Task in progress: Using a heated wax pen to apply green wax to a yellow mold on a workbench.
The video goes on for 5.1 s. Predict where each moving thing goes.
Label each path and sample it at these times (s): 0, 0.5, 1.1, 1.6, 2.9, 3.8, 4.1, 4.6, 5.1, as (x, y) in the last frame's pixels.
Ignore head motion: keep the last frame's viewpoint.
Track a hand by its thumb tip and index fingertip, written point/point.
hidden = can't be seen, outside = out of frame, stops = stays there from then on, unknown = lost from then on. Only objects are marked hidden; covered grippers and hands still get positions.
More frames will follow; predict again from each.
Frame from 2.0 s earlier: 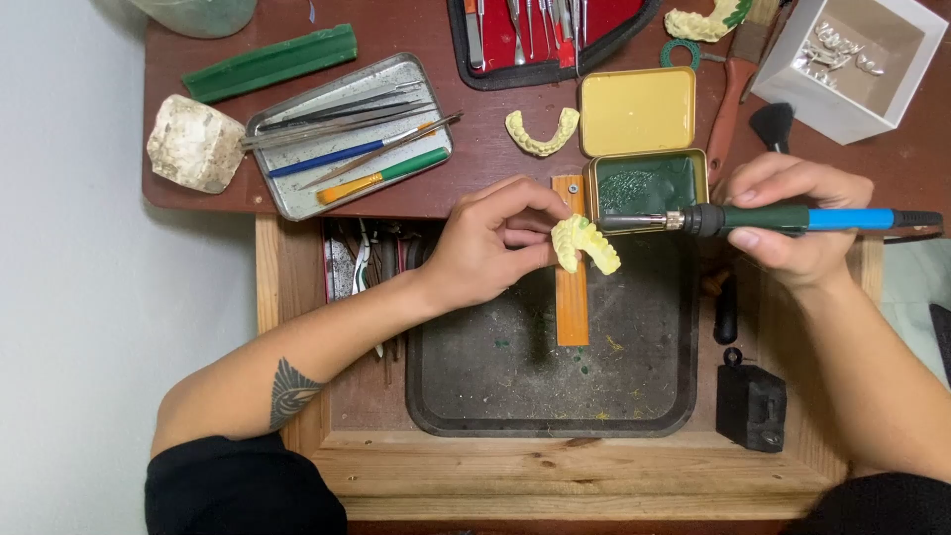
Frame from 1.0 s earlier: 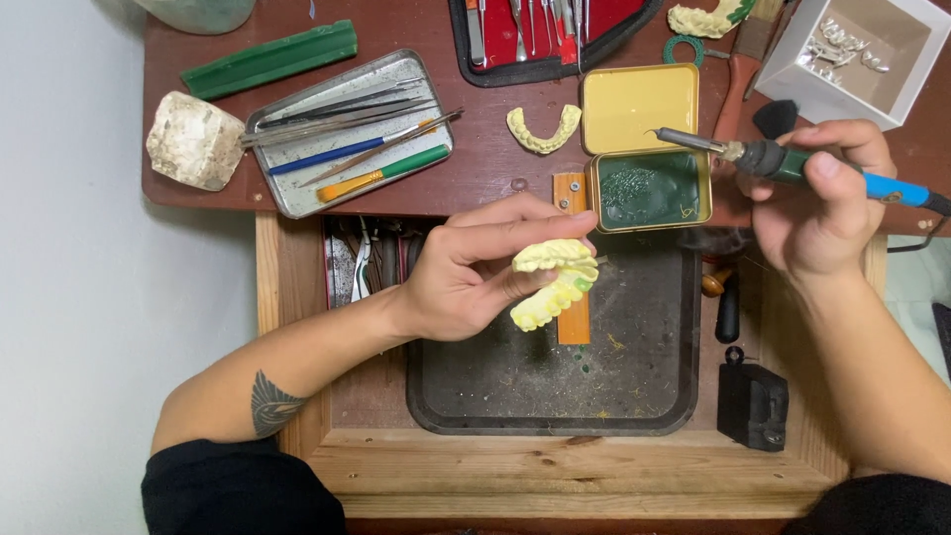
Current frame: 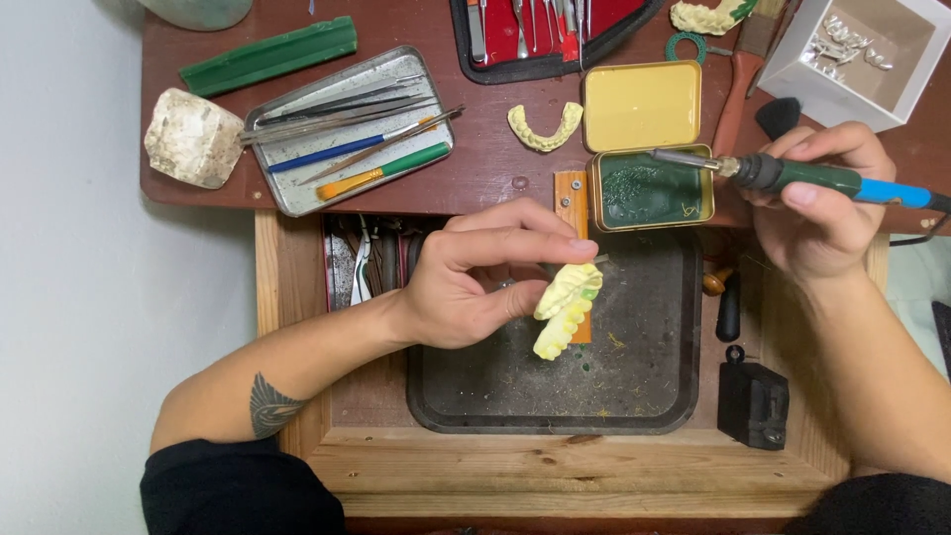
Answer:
yellow dental mold with a green wax spot: (568, 303) (571, 309) (557, 293) (571, 227) (578, 234) stops
green and blue heated wax pen: (804, 177) (805, 179) (805, 181) (788, 185) (782, 186) (771, 214) stops
left hand: (555, 295)/(581, 248) (553, 309)/(574, 259) (559, 291)/(574, 244) (566, 235)/(574, 189) (568, 242)/(569, 200) stops
right hand: (788, 191)/(797, 159) (788, 190)/(797, 161) (790, 191)/(798, 162) (755, 183)/(771, 165) (749, 184)/(767, 168) (728, 231)/(743, 195) stops

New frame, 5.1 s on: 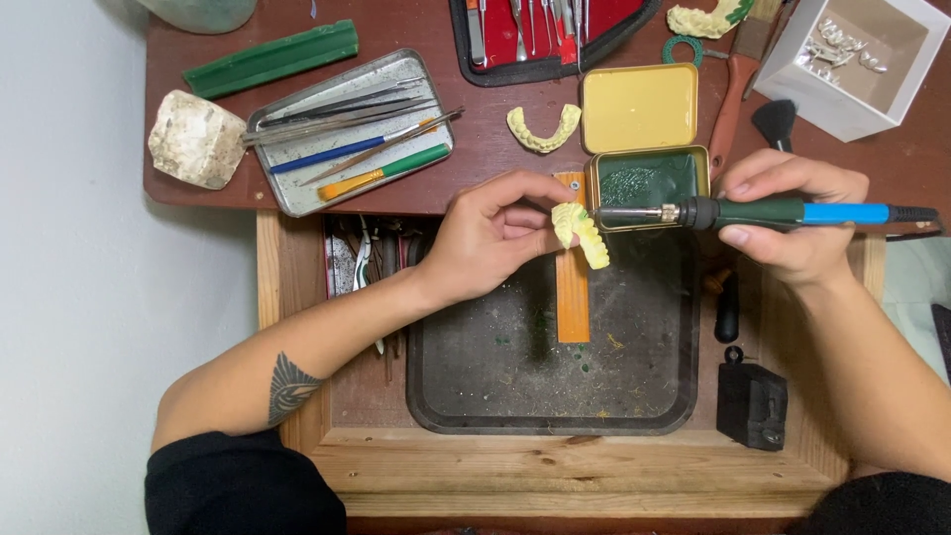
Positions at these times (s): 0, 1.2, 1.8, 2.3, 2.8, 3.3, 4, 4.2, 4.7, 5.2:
yellow dental mold with a green wax spot: (580, 230) (579, 231) (579, 231) (579, 231) (574, 232) (559, 237) (540, 241) (537, 242) (527, 228) (535, 193)
green and blue heated wax pen: (765, 213) (767, 212) (763, 214) (766, 214) (787, 197) (808, 183) stops
left hand: (569, 241)/(573, 199) (568, 241)/(571, 199) (570, 242)/(573, 200) (569, 242)/(572, 199) (568, 239)/(574, 198) (560, 236)/(573, 194) (543, 238)/(561, 204) (541, 236)/(559, 212) (530, 212)/(549, 195) (522, 187)/(535, 155)
right hand: (725, 232)/(738, 196) (725, 231)/(741, 198) (721, 235)/(738, 199) (725, 233)/(739, 200) (754, 212)/(769, 179) (783, 195)/(789, 164) stops

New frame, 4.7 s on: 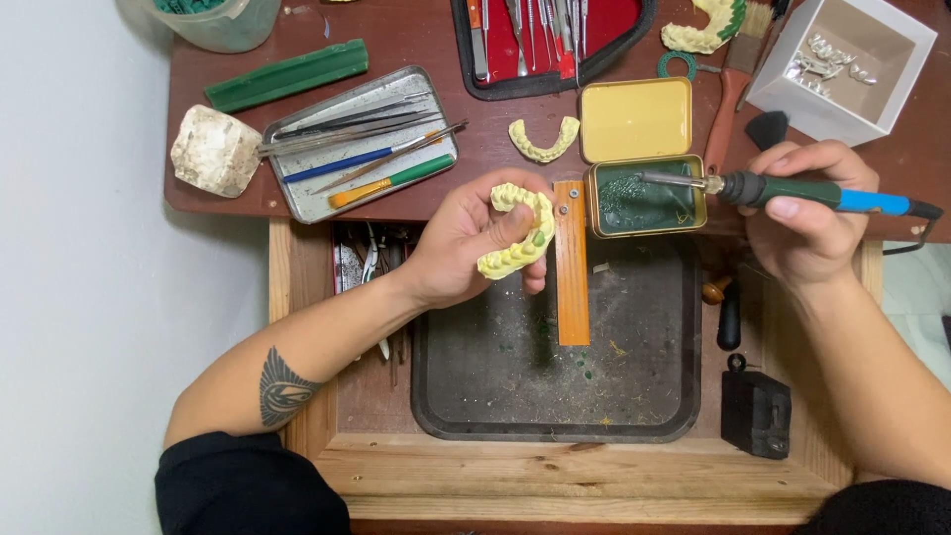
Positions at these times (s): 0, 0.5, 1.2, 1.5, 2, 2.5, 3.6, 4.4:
yellow dental mold with a green wax spot: (526, 232) (534, 199) (543, 222) (523, 248) (547, 216) (546, 216) (546, 231) (552, 235)
left hand: (529, 217)/(547, 201) (521, 193)/(533, 163) (513, 202)/(532, 204) (489, 242)/(492, 242) (497, 223)/(528, 212) (501, 242)/(528, 235) (511, 265)/(517, 256) (523, 268)/(524, 255)

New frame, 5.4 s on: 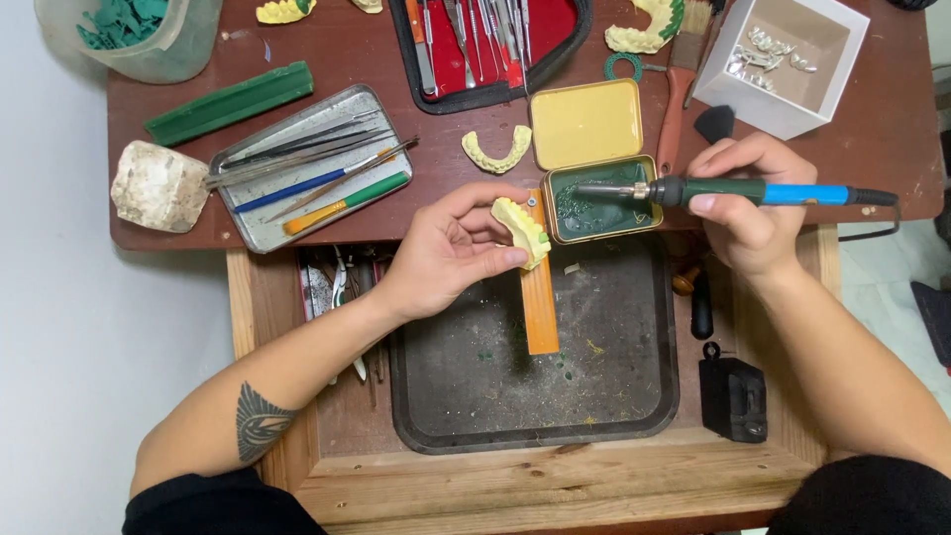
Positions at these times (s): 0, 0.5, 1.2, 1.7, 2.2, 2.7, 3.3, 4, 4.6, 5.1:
green and blue heated wax pen: (728, 192) (743, 185) (731, 184) (730, 185) (731, 187) (731, 186) (747, 189) (735, 202) (737, 187) (739, 187)
right hand: (695, 197)/(708, 178) (711, 185)/(723, 169) (697, 183)/(710, 170) (697, 185)/(711, 171) (698, 188)/(714, 173) (698, 186)/(714, 171) (717, 191)/(728, 171) (707, 218)/(712, 184) (705, 188)/(721, 171) (708, 186)/(725, 171)

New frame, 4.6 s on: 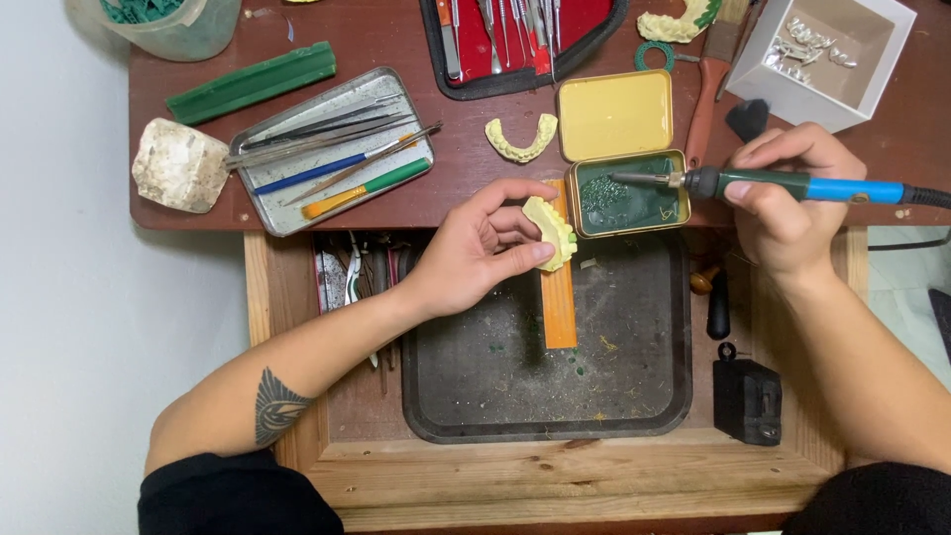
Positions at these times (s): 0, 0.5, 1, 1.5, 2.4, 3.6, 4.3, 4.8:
green and blue heated wax pen: (768, 186) (770, 185) (783, 188) (753, 216) (747, 219) (747, 218) (780, 197) (770, 184)
right hand: (734, 185)/(752, 168) (737, 183)/(757, 168) (756, 188)/(765, 170) (723, 237)/(729, 202) (714, 240)/(720, 205) (715, 241)/(721, 204) (751, 212)/(759, 181) (738, 184)/(753, 167)

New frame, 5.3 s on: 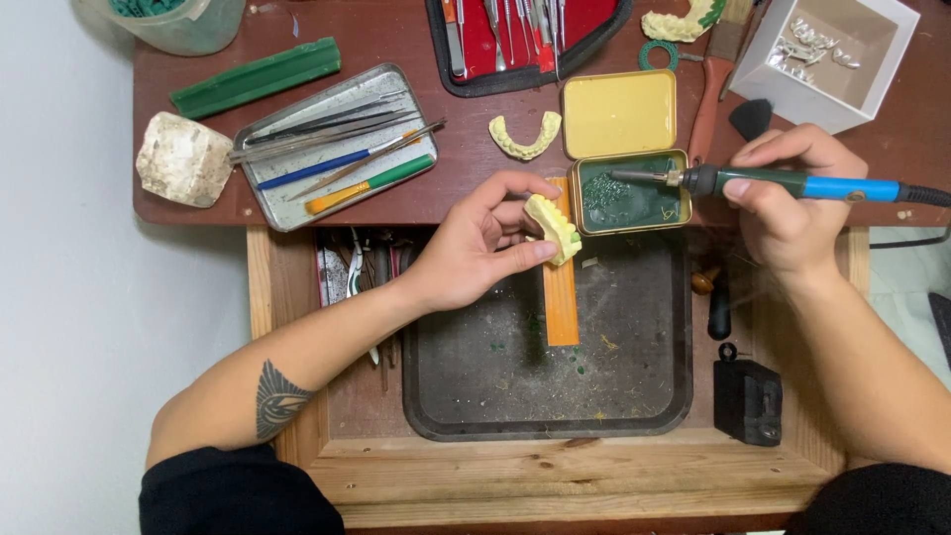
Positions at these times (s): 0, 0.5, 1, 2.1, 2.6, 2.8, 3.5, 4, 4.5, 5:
green and blue heated wax pen: (765, 184) (768, 186) (768, 187) (754, 218) (747, 218) (747, 219) (748, 221) (747, 220) (747, 219) (789, 193)
left hand: (553, 253)/(554, 198) (552, 252)/(553, 197) (552, 254)/(549, 199) (553, 263)/(536, 219) (554, 263)/(537, 222) (554, 263)/(536, 222) (554, 263)/(536, 222) (553, 264)/(536, 221) (553, 264)/(536, 221) (550, 251)/(561, 190)
right hand: (733, 182)/(750, 167) (736, 185)/(754, 168) (734, 186)/(752, 171) (725, 241)/(729, 204) (719, 243)/(723, 203) (720, 244)/(722, 204) (719, 245)/(725, 205) (721, 245)/(722, 205) (715, 242)/(723, 204) (760, 203)/(768, 172)

